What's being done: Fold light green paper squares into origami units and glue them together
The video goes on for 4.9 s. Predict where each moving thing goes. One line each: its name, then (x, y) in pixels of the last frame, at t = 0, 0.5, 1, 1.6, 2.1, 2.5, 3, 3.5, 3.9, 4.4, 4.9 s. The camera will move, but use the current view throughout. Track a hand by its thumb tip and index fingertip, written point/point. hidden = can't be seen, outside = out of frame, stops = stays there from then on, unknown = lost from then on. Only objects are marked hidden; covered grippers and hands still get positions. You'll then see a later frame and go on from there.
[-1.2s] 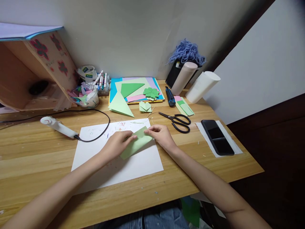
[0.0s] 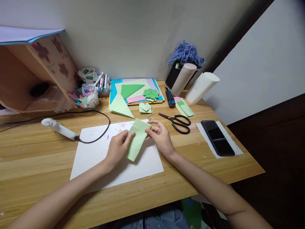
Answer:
light green paper square being folded: (138, 139) (137, 138) (137, 139) (136, 140) (137, 138) (137, 139) (138, 138) (136, 138) (136, 142) (133, 131) (137, 127)
left hand: (134, 134)/(127, 143) (133, 134)/(125, 143) (133, 135)/(130, 143) (134, 135)/(131, 142) (134, 134)/(131, 142) (133, 134)/(127, 143) (133, 134)/(129, 142) (132, 133)/(128, 141) (136, 136)/(131, 141) (139, 137)/(136, 147) (127, 126)/(127, 137)
right hand: (147, 129)/(148, 124) (150, 127)/(150, 124) (148, 129)/(152, 129) (147, 131)/(150, 132) (146, 132)/(151, 131) (148, 128)/(149, 124) (138, 138)/(136, 140) (149, 125)/(148, 128) (143, 139)/(143, 137) (141, 133)/(141, 131) (146, 130)/(145, 128)

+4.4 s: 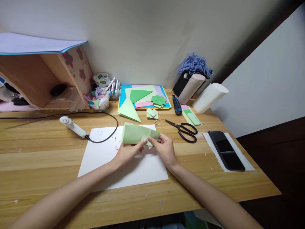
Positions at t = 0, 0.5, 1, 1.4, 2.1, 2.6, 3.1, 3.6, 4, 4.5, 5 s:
light green paper square being folded: (140, 135) (145, 131) (146, 133) (146, 135) (145, 136) (145, 144) (145, 138) (145, 139) (144, 141) (143, 129) (141, 129)
left hand: (146, 141)/(142, 150) (135, 129)/(134, 140) (138, 132)/(137, 133) (138, 133)/(138, 133) (138, 133)/(135, 129) (142, 142)/(139, 139) (143, 138)/(140, 141) (144, 140)/(141, 143) (144, 141)/(142, 144) (145, 141)/(145, 140) (140, 137)/(138, 140)
right hand: (149, 138)/(148, 136) (153, 135)/(152, 132) (155, 133)/(153, 132) (156, 132)/(157, 136) (155, 133)/(161, 136) (153, 135)/(157, 137) (145, 146)/(143, 147) (155, 136)/(156, 139) (156, 138)/(155, 138) (154, 132)/(153, 136) (150, 136)/(150, 139)

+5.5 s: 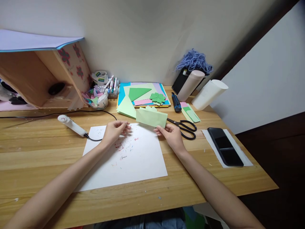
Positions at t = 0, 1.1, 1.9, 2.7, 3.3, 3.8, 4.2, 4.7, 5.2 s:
light green paper square being folded: (152, 118) (139, 127) (144, 135) (145, 132) (144, 131) (144, 132) (144, 131) (143, 131) (140, 133)
left hand: (130, 122)/(131, 125) (143, 138)/(142, 124) (137, 130)/(142, 130) (144, 146)/(145, 146) (139, 139)/(137, 140) (139, 138)/(140, 136) (138, 147)/(148, 142) (135, 148)/(141, 143) (141, 143)/(143, 140)
right hand: (158, 127)/(156, 129) (139, 154)/(142, 137) (156, 129)/(153, 126) (158, 146)/(156, 144) (154, 136)/(160, 139) (153, 136)/(160, 138) (154, 135)/(161, 137) (153, 143)/(149, 143) (152, 141)/(149, 142)

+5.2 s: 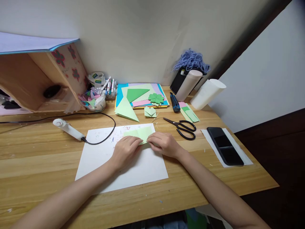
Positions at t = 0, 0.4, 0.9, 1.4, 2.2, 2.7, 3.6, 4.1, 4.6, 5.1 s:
light green paper square being folded: (139, 135) (146, 157) (146, 149) (146, 148) (144, 150) (144, 150) (146, 149) stops
left hand: (140, 146)/(142, 142) (142, 138)/(142, 145) (137, 147)/(143, 139) (140, 145)/(143, 136) (139, 145)/(143, 136) (139, 145)/(143, 137) (138, 147)/(145, 139) (145, 151)/(146, 140) (144, 151)/(146, 143) (143, 158)/(147, 154)
right hand: (152, 143)/(148, 144) (154, 134)/(152, 137) (151, 132)/(150, 135) (149, 134)/(149, 134) (149, 142)/(145, 144) (149, 144)/(146, 145) (153, 150)/(150, 152) (153, 144)/(151, 146) (161, 148)/(160, 152) (155, 148)/(150, 145)

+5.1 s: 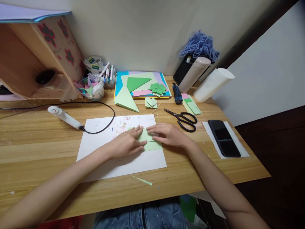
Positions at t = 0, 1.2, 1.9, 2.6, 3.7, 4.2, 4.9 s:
left hand: (143, 148)/(146, 144) (136, 137)/(145, 131) (135, 140)/(143, 133) (149, 154)/(143, 136) (136, 142)/(140, 136) (135, 143)/(142, 138) (142, 145)/(139, 140)
right hand: (155, 138)/(149, 135) (152, 138)/(147, 136) (152, 138)/(144, 132) (149, 136)/(143, 133) (148, 144)/(144, 133) (147, 142)/(144, 134) (144, 134)/(140, 131)

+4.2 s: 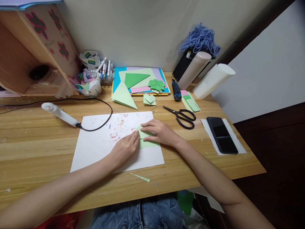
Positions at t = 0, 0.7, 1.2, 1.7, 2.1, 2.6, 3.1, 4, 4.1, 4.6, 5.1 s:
light green paper square being folded: (142, 138) (142, 138) (142, 140) (141, 138) (143, 139) (140, 129) stops
left hand: (133, 140)/(140, 135) (139, 143)/(137, 137) (138, 142)/(135, 140) (137, 136)/(134, 134) (137, 135)/(136, 134) (133, 134)/(138, 133) (136, 131)/(134, 133) (135, 129)/(130, 132) (135, 129)/(130, 132) (133, 130)/(137, 124) (132, 130)/(141, 126)
right hand: (145, 140)/(141, 131) (141, 131)/(138, 128) (142, 134)/(135, 133) (144, 131)/(140, 122) (145, 134)/(145, 128) (148, 135)/(146, 138) (146, 130)/(148, 132) (146, 128)/(152, 131) (145, 129)/(152, 131) (150, 129)/(150, 127) (149, 135)/(141, 135)

